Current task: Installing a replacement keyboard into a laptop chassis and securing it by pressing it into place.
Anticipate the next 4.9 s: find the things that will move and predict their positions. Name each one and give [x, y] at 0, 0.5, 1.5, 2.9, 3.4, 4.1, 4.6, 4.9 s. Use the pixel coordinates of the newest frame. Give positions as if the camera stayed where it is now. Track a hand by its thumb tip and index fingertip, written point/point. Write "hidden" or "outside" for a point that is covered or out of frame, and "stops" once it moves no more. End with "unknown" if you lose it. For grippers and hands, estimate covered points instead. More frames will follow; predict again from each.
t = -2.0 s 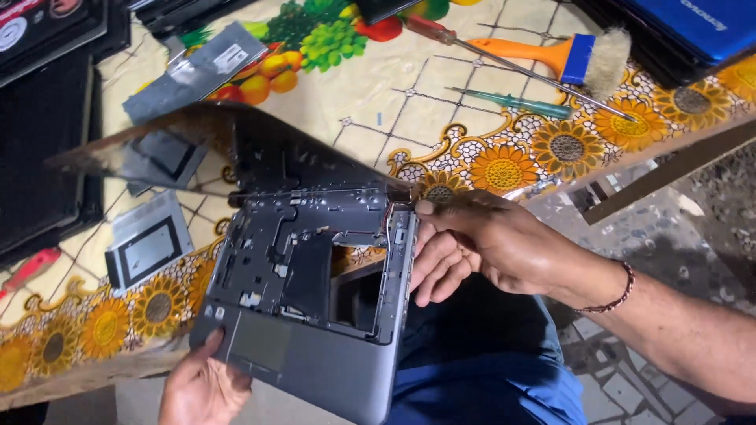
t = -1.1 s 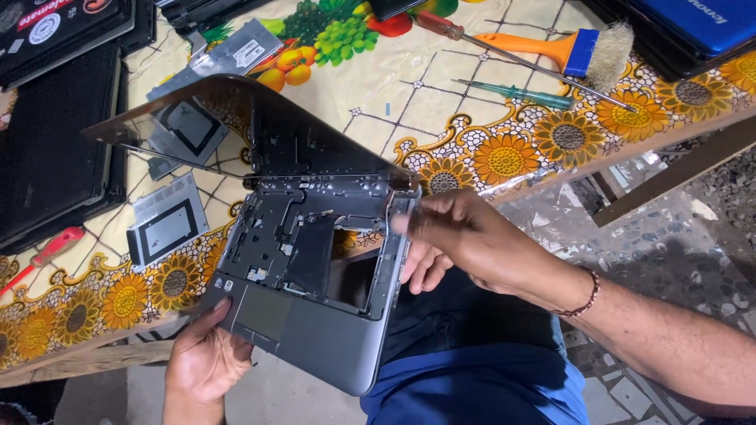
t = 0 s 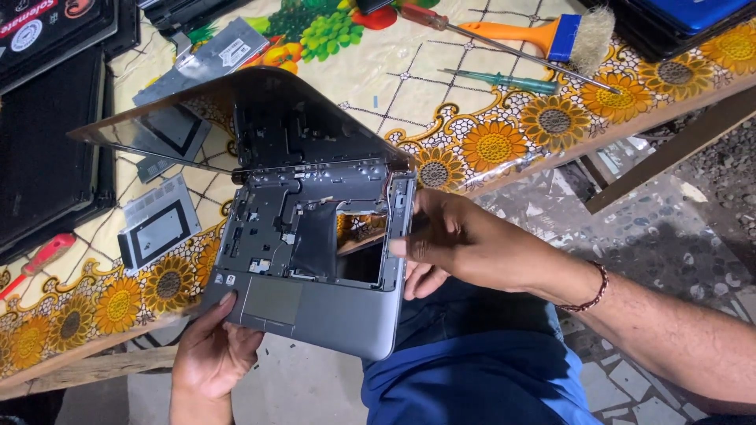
open silver Toshiba laptop chassis: [305, 213] [305, 208] [302, 196] [287, 203] stops
left hand: [228, 303]/[245, 278] [234, 291]/[251, 278] [380, 289]/[398, 282] [341, 316]/[357, 329] [314, 326]/[337, 340] [321, 321]/[340, 338] [320, 322]/[341, 335] [356, 307]/[372, 319]
right hand: [393, 246]/[399, 243] [399, 244]/[411, 236] [396, 233]/[404, 224] [421, 211]/[425, 194] [389, 205]/[394, 199] [393, 208]/[381, 202] [388, 209]/[404, 213] [404, 206]/[412, 212]

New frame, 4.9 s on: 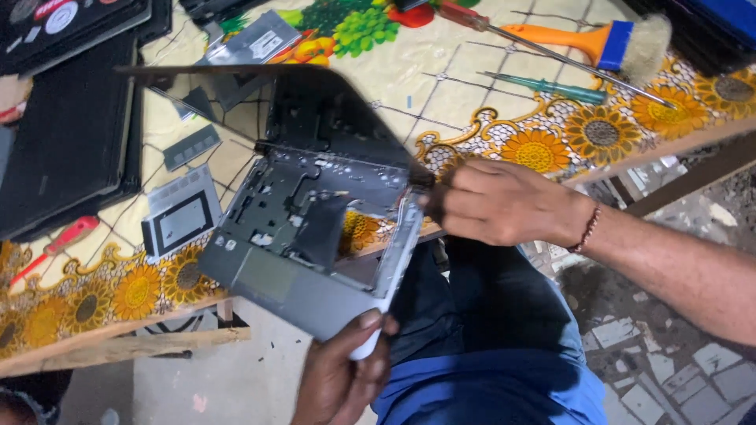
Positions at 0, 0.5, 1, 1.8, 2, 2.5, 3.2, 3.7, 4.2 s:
open silver Toshiba laptop chassis: [313, 201] [375, 167] [447, 134] [363, 169] [355, 171] [398, 159] [481, 154] [448, 157] [388, 143]
left hand: [379, 310]/[395, 324] [495, 226]/[521, 256] [413, 297]/[439, 290] [422, 288]/[393, 264] [391, 272]/[387, 318] [361, 254]/[394, 297] [417, 246]/[397, 226] [358, 229]/[389, 255] [380, 258]/[387, 295]
right hand: [440, 210]/[447, 216] [510, 225]/[503, 244] [593, 161]/[602, 198] [611, 136]/[572, 137] [496, 255]/[504, 286] [472, 241]/[467, 268] [586, 228]/[575, 230] [533, 248]/[528, 274] [419, 249]/[424, 291]

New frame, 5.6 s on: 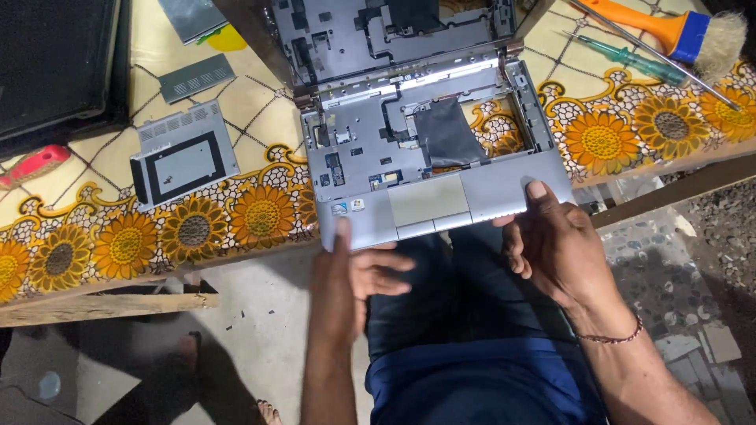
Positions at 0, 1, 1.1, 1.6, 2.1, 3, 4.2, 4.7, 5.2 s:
open silver Toshiba laptop chassis: [423, 118] [431, 99] [431, 99] [425, 102] [419, 101] [428, 112] [418, 121] [421, 118] [433, 116]
left hand: [335, 227]/[395, 246] [361, 215]/[407, 226] [364, 215]/[411, 231] [367, 206]/[418, 229] [366, 214]/[419, 233] [354, 248]/[345, 230] [355, 238]/[354, 228] [343, 234]/[349, 217] [357, 219]/[352, 215]
right hand: [534, 179]/[519, 240] [556, 171]/[539, 225] [558, 173]/[537, 221] [564, 186]/[578, 193] [556, 196]/[559, 179] [552, 194]/[562, 176] [550, 197]/[549, 167] unknown

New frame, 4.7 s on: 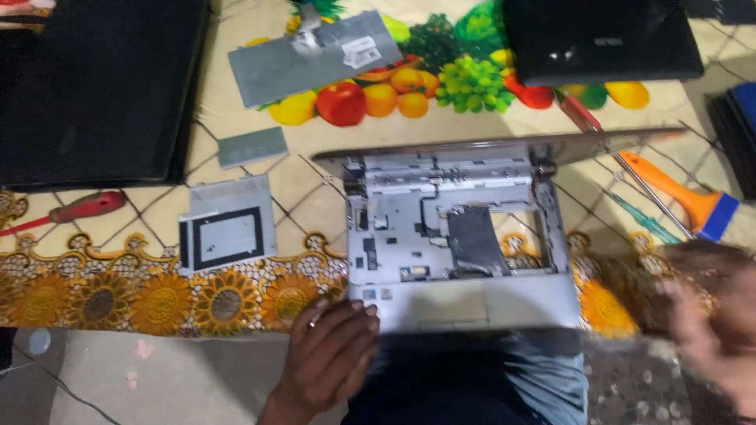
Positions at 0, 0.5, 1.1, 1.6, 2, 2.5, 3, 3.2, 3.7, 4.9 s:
open silver Toshiba laptop chassis: [458, 230] [497, 223] stops
silver laptop keyboard: [314, 59] [314, 59] [314, 59] [326, 53] [336, 58] outside [721, 177] outside [340, 273] [487, 271]
left hand: [371, 351]/[378, 331] [384, 334]/[382, 333] [387, 318]/[388, 315] [397, 318]/[389, 309] [391, 311]/[388, 299] [397, 338]/[384, 316] outside outside [400, 336]/[401, 347] [363, 284]/[385, 260]

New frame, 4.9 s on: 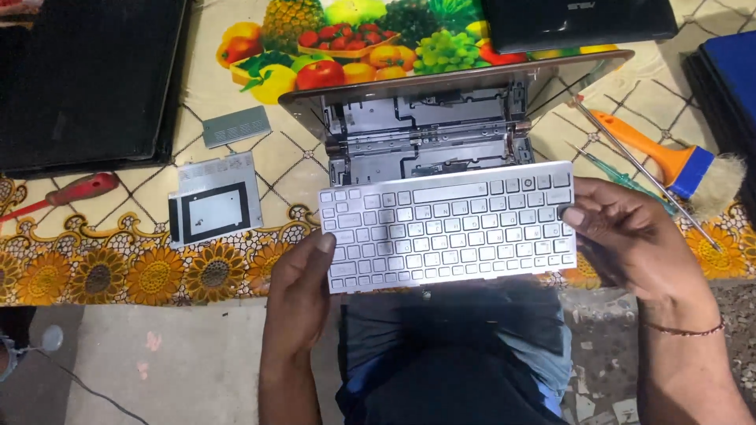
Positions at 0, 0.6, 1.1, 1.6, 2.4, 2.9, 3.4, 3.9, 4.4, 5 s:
silver laptop keyboard: [449, 227] [543, 299] [467, 324] [432, 257] [401, 185] [425, 184] [387, 192] [399, 191] [454, 185] [439, 201]
left hand: [328, 241]/[353, 221] [396, 271]/[411, 288] [423, 253]/[432, 281] [362, 254]/[367, 232] [321, 205]/[328, 230] [373, 209]/[352, 178] [348, 214]/[327, 178] [307, 219]/[316, 196] [354, 214]/[355, 187] [435, 255]/[376, 283]
right hand: [565, 216]/[546, 195] [575, 175]/[543, 170] [452, 180]/[434, 189] [573, 287]/[554, 197] [537, 249]/[502, 135] [525, 242]/[504, 142] [488, 247]/[458, 151] [486, 244]/[462, 155] [549, 242]/[531, 145] [547, 250]/[521, 154]

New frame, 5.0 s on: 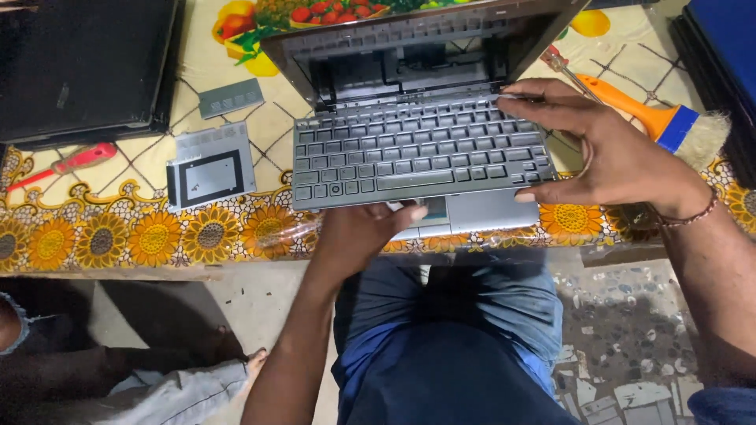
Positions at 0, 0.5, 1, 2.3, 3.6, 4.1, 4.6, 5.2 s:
silver laptop keyboard: [419, 153] [431, 149] [437, 150] [431, 152] [436, 150] [437, 147] [434, 152] [440, 156]
left hand: [420, 214]/[363, 241] [421, 195]/[412, 168] [413, 199]/[406, 190] [425, 217]/[427, 201] [420, 211]/[428, 209] [416, 206]/[393, 236] [416, 212]/[396, 241] [419, 213]/[417, 228]
right hand: [525, 200]/[496, 104] [535, 199]/[510, 106] [537, 200]/[512, 107] [526, 189]/[503, 102] [534, 189]/[511, 97] [533, 187]/[512, 93] [532, 190]/[506, 99] [537, 194]/[512, 103]

